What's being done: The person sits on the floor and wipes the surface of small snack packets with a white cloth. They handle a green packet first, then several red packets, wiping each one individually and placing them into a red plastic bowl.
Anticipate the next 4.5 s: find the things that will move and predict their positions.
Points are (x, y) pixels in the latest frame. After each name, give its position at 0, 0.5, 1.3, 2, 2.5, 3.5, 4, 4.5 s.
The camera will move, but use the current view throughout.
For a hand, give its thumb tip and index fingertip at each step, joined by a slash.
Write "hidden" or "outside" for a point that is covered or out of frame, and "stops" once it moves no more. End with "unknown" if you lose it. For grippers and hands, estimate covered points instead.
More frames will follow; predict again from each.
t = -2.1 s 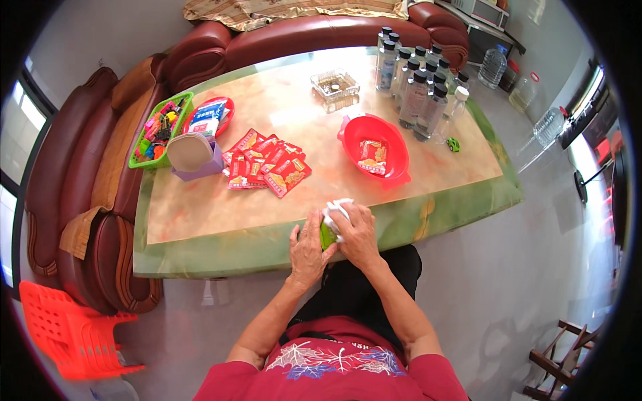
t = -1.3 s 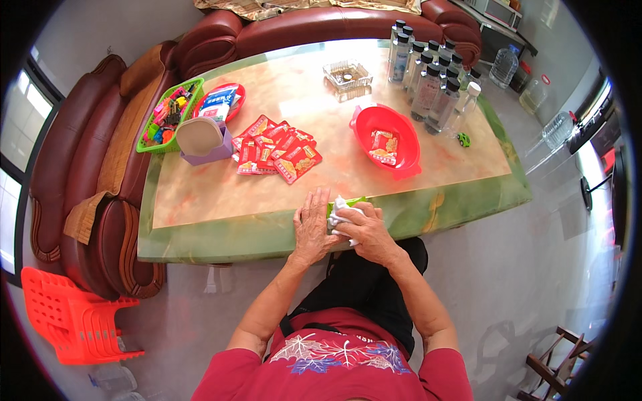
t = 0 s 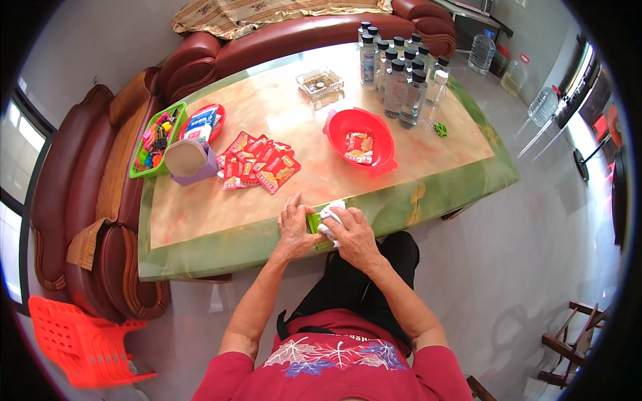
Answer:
white cloth: (331, 218) (382, 199) (333, 215) (344, 226) (345, 230) (340, 216) (334, 202) (328, 224)
green snack packet: (317, 222) (333, 201) (334, 236) (331, 223) (331, 224) (322, 209) (320, 207) (328, 206)
left hand: (326, 237)/(311, 211) (322, 211)/(319, 203) (327, 242)/(330, 237) (327, 243)/(331, 236) (335, 225)/(334, 202) (317, 207)/(317, 198) (307, 201)/(318, 196) (309, 205)/(318, 199)
right hand: (336, 233)/(329, 217) (380, 212)/(379, 189) (341, 224)/(332, 210) (354, 243)/(341, 232) (351, 248)/(343, 237) (343, 220)/(339, 201) (338, 206)/(333, 183) (332, 243)/(325, 224)

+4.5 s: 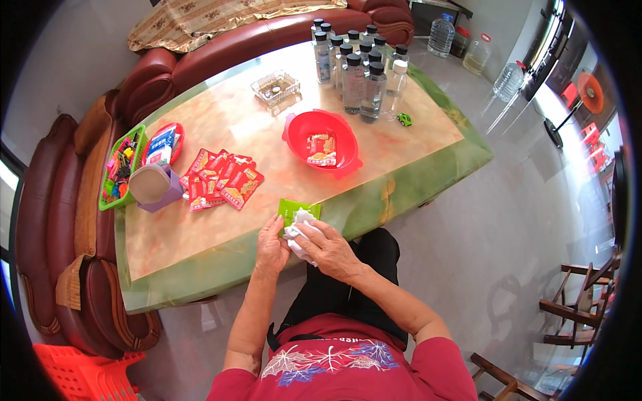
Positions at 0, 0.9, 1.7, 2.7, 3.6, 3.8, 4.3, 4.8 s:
white cloth: (300, 233) (375, 193) (378, 194) (349, 201) (284, 238) (282, 237) (306, 231) (304, 232)
green snack packet: (297, 214) (314, 152) (328, 147) (322, 146) stops
red snack packet: (242, 186) (242, 186) (242, 186) (296, 230) (300, 219) (301, 215) (288, 228) (279, 229)
left hand: (278, 215)/(286, 207) (296, 143)/(300, 136) (319, 142)/(312, 127) (296, 242)/(279, 220) (294, 247)/(268, 219) (295, 250)/(268, 218) (297, 249)/(290, 232) (296, 247)/(290, 233)
right hand: (306, 251)/(297, 233) (379, 196)/(383, 174) (380, 201)/(384, 178) (353, 204)/(355, 182) (292, 251)/(277, 238) (291, 248)/(277, 235) (316, 242)/(303, 225) (311, 244)/(300, 230)

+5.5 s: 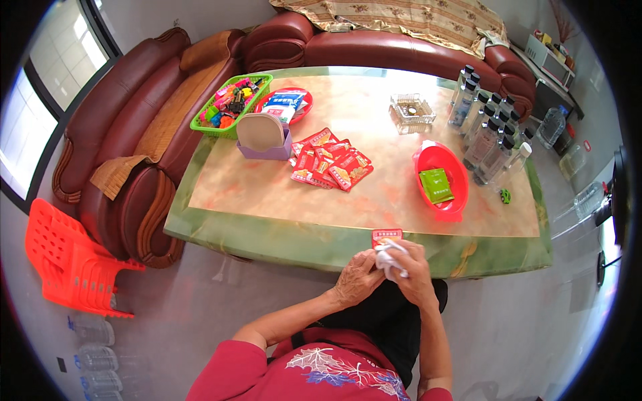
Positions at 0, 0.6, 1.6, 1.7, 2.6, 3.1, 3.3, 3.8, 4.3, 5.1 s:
white cloth: (390, 259) (384, 245) (418, 255) (423, 259) (404, 247) (368, 242) (384, 245) (353, 237) (372, 238) (359, 233)
red snack packet: (386, 241) (375, 264) (389, 249) (388, 245) (374, 245) (357, 239) (367, 246) (391, 241) (361, 243) (356, 247)
left hand: (385, 276)/(388, 262) (379, 277)/(387, 270) (381, 270)/(387, 261) (377, 258)/(380, 250) (357, 240)/(362, 232) (354, 239)/(361, 233) (355, 239)/(362, 233) (352, 236)/(361, 233) (352, 234)/(362, 233) (344, 227)/(357, 229)
right hand: (397, 265)/(392, 248) (389, 257)/(379, 244) (417, 259)/(420, 242) (424, 257)/(431, 239) (409, 241)/(415, 225) (367, 259)/(372, 236) (383, 263)/(384, 245) (359, 248)/(354, 229) (371, 251)/(371, 231) (361, 242)/(360, 227)

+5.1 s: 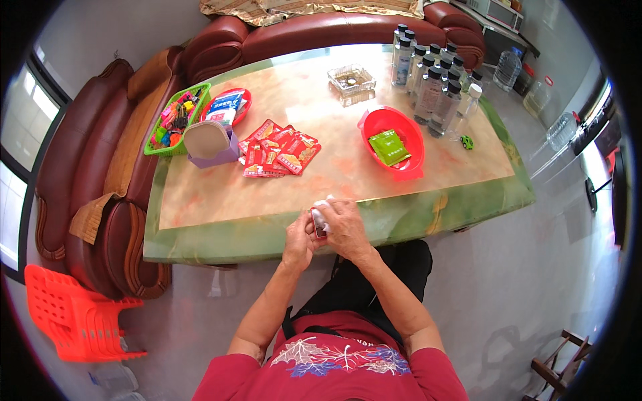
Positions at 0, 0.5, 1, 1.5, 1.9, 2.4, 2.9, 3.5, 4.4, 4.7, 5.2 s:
white cloth: (320, 214) (335, 221) (386, 208) (383, 209) (386, 208) (387, 210) (389, 208) (342, 194) (361, 221) (354, 206) (342, 227)
red snack packet: (319, 228) (325, 223) (345, 193) (393, 146) (395, 147) (390, 150) stops
red snack packet: (298, 153) (298, 153) (298, 153) (298, 153) (298, 153) (302, 149) (347, 211) (331, 215) (342, 211) (337, 215) (346, 210)
left hand: (304, 211)/(319, 211) (314, 218)/(321, 212) (316, 191)/(323, 185) (364, 139)/(364, 130) (378, 154)/(369, 133) (321, 168)/(299, 147) (351, 254)/(339, 219) (341, 253)/(338, 228) (343, 252)/(341, 229) (342, 252)/(340, 229) (333, 233)/(321, 213)
right hand: (324, 221)/(319, 207) (343, 236)/(331, 217) (387, 217)/(384, 197) (385, 222)/(383, 198) (387, 219)/(385, 200) (389, 220)/(387, 201) (392, 218)/(389, 197) (342, 207)/(345, 188) (365, 239)/(362, 216) (355, 211)/(358, 193) (349, 246)/(338, 227)

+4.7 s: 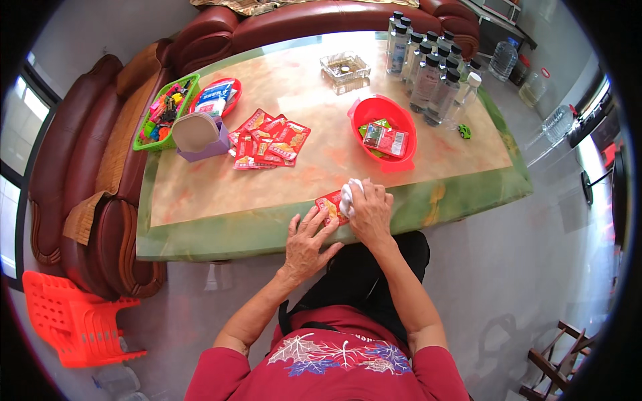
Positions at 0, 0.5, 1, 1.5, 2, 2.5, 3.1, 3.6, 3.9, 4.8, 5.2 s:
white cloth: (349, 196) (337, 219) (354, 192) (338, 229) (356, 182) (370, 184) (336, 193) (311, 202) (332, 191) (346, 189) (308, 223)
red snack packet: (332, 208) (342, 202) (339, 207) (349, 203) (346, 213) (330, 213) (320, 217) (309, 225) (316, 219) (323, 213) (334, 209)
left hand: (338, 245)/(336, 221) (328, 225)/(315, 205) (332, 219)/(328, 196) (343, 233)/(330, 193) (342, 245)/(342, 217) (310, 213)/(314, 210) (308, 210)/(319, 212) (295, 201)/(319, 212) (315, 210)/(326, 209) (313, 210)/(325, 210) (290, 200)/(315, 207)
right hand: (350, 202)/(353, 184) (345, 238)/(333, 219) (350, 198)/(355, 180) (342, 243)/(334, 228) (356, 194)/(357, 173) (363, 196)/(366, 177) (337, 210)/(336, 187) (315, 213)/(312, 192) (332, 206)/(335, 185) (345, 206)/(347, 182) (320, 241)/(304, 221)

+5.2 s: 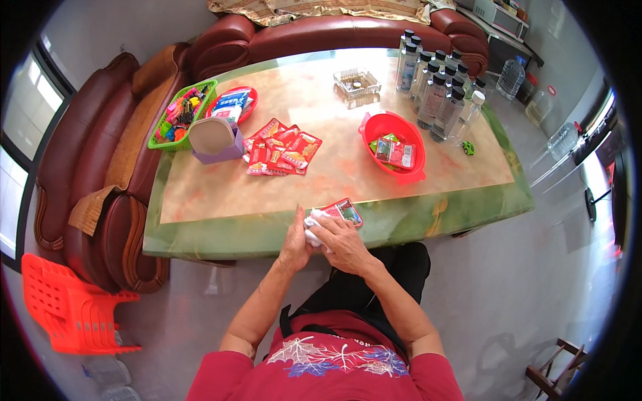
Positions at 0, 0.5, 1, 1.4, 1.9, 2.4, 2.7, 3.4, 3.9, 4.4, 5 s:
white cloth: (315, 229) (348, 214) (358, 200) (394, 217) (337, 203) (362, 211) (383, 224) (394, 220) (342, 201) (358, 200) (352, 206)
red snack packet: (341, 216) (331, 219) (334, 218) (344, 202) (336, 235) (343, 225) (353, 226) (341, 201) (328, 198) (338, 205) (337, 205)
left hand: (299, 206)/(323, 214) (322, 220)/(328, 219) (322, 220)/(329, 217) (328, 221)/(337, 210) (329, 241)/(333, 235) (344, 232)/(344, 197) (343, 233)/(362, 197) (342, 193)/(337, 184) (330, 200)/(335, 191) (316, 188)/(335, 187) (329, 197)/(333, 187)
right hand: (325, 247)/(311, 227) (356, 230)/(349, 209) (362, 213)/(359, 193) (393, 228)/(398, 205) (337, 214)/(337, 196) (368, 229)/(361, 210) (386, 240)/(383, 222) (395, 231)/(397, 210) (345, 216)/(345, 195) (362, 214)/(362, 193) (358, 219)/(355, 198)

